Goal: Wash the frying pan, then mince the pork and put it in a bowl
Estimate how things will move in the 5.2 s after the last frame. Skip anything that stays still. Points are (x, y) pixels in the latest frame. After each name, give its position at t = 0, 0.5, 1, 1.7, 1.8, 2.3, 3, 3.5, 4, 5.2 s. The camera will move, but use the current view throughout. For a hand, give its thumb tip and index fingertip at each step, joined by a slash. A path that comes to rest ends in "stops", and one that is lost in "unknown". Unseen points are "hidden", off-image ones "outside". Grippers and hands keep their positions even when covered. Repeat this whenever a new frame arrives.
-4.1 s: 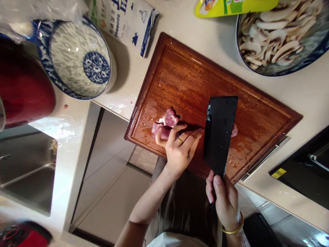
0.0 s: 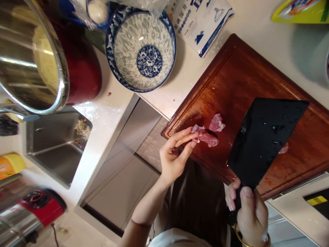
black cleaver: (265, 141) (271, 144) (274, 147) (321, 157) (310, 154) (286, 146) (239, 146) (294, 154) (252, 154) (256, 143)
small fatty piece of pork: hidden hidden hidden hidden hidden hidden (216, 149) (256, 149) (253, 146) (248, 144)
left hand: (195, 145)/(189, 130) (212, 150)/(215, 149) (218, 151)/(223, 150) (204, 118)/(198, 120) (194, 113)/(188, 108) (199, 132)/(198, 130) (219, 156)/(220, 149) (256, 156)/(260, 149) (250, 147)/(249, 144) (249, 147)/(247, 145)
right hand: (243, 188)/(234, 189) (249, 190)/(239, 191) (252, 191)/(243, 191) (280, 204)/(267, 203) (274, 202)/(261, 201) (258, 196)/(248, 194) (246, 191)/(236, 193) (278, 197)/(266, 198) (246, 199)/(239, 190) (256, 185)/(247, 180)

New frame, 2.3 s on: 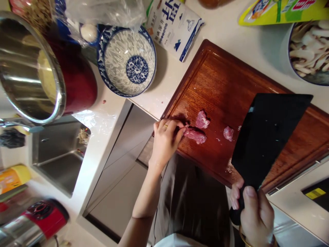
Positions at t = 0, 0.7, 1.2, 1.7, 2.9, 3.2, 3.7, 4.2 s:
black cleaver: (268, 137) (228, 142) (280, 145) (242, 149) (243, 137) (269, 140) (236, 145) (236, 143)
small fatty piece of pork: hidden (201, 145) (237, 142) (234, 140) (231, 139) (234, 139) (230, 140) (230, 140)
left hand: (185, 129)/(184, 128) (205, 152)/(206, 145) (240, 149)/(244, 142) (236, 141)/(235, 139) (235, 141)/(233, 140) (235, 141)/(235, 139) (233, 143)/(233, 140) (233, 142)/(232, 140)
right hand: (246, 189)/(237, 189) (236, 186)/(227, 189) (268, 190)/(257, 192) (236, 194)/(230, 186) (243, 179)/(237, 175) (257, 183)/(248, 182) (237, 191)/(234, 184) (239, 189)/(235, 180)

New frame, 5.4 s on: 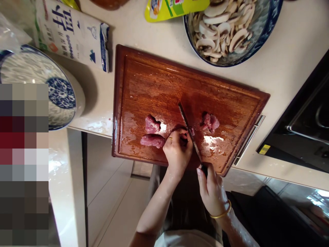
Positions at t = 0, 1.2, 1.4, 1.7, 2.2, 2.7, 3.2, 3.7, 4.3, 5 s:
black cleaver: (190, 132) (257, 122) (255, 123) (247, 123) (226, 124) (214, 127) (218, 127) (216, 126) (213, 124) (208, 123)
long strip of pork: (153, 141) (153, 141) (153, 141) (153, 141) (153, 141) (158, 150) (161, 135) stops
small fatty piece of pork: (187, 134) (192, 126) (190, 127) (180, 129) (129, 108) stops
left hand: (187, 137)/(186, 134) (196, 131)/(192, 124) (193, 130)/(190, 127) (183, 134)/(183, 129) (130, 122)/(125, 114) (155, 154)/(154, 150) (154, 140)/(153, 133) (159, 140)/(161, 134) (144, 140)/(145, 137) (151, 140)/(150, 135)
right hand: (199, 170)/(199, 168) (249, 169)/(240, 182) (250, 168)/(239, 180) (246, 167)/(236, 180) (225, 167)/(217, 177) (214, 167)/(207, 174) (220, 167)/(212, 174) (219, 165)/(211, 172) (216, 165)/(209, 171) (210, 165)/(203, 171)

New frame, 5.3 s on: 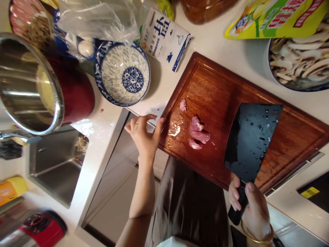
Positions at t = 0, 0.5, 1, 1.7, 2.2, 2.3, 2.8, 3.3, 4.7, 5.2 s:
black cleaver: (252, 141) (251, 141) (255, 143) (263, 145) (51, 173) (27, 177) (25, 166) (34, 168) (48, 166) (41, 162)
long strip of pork: (200, 137) (203, 137) (192, 130) (191, 139) (14, 182) (5, 167) (36, 160) (19, 155) (34, 168) (33, 159)
left hand: (162, 120)/(159, 119) (197, 141)/(202, 131) (199, 136)/(191, 119) (187, 134)/(202, 145) outside/(14, 179) outside (17, 168)/(28, 159) (5, 160)/(7, 158) (6, 173)/(23, 166) (7, 162)/(20, 158)
right hand: (247, 183)/(236, 187) (247, 183)/(235, 188) (251, 185)/(240, 189) (255, 191)/(243, 195) (65, 205)/(93, 199) (35, 198)/(66, 193) (23, 177)/(45, 174) (31, 174)/(47, 175) (47, 169)/(57, 170) (43, 171)/(56, 171)

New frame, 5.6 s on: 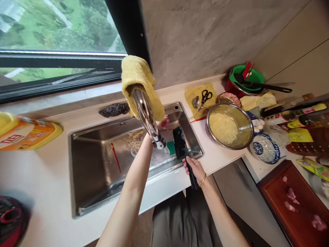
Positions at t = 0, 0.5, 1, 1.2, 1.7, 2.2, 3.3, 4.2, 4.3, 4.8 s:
black cleaver: (180, 143) (191, 148) (220, 154) (271, 178) (321, 216) (317, 220) (312, 217) (307, 218) (307, 218) outside
long strip of pork: (164, 123) (170, 144) (194, 151) (236, 167) (308, 214) (306, 216) (306, 216) (309, 216) (310, 218) (312, 215)
left hand: (168, 117)/(167, 118) (174, 144)/(174, 139) (201, 153)/(199, 151) (249, 173)/(243, 169) (319, 222)/(326, 224) (306, 223)/(312, 218) (306, 214)/(304, 206) (308, 218)/(310, 212) (311, 221)/(313, 215) (316, 220)/(320, 221)
right hand: (186, 156)/(183, 162) (193, 161)/(192, 159) (228, 184)/(225, 176) (278, 217)/(269, 207) outside/(324, 244) outside outside outside outside outside

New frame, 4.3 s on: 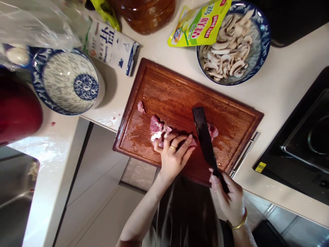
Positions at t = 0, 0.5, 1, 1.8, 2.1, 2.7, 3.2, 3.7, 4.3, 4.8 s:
black cleaver: (204, 136) (234, 130) (226, 134) (230, 134) (209, 137) (209, 136) (41, 187) outside outside outside
short oval slice of pork: (159, 144) (159, 144) (159, 144) (159, 144) (161, 144) (155, 146) outside outside outside outside
left hand: (190, 147)/(191, 137) (195, 143)/(196, 143) (191, 141)/(191, 141) (148, 136)/(149, 136) (152, 146)/(151, 136) (151, 148)/(151, 143) outside unknown
right hand: (213, 180)/(211, 170) (232, 177)/(226, 172) (227, 178)/(224, 169) (231, 180)/(225, 172) (215, 187)/(211, 176) (213, 187)/(208, 178) (50, 245)/(78, 219) outside outside outside

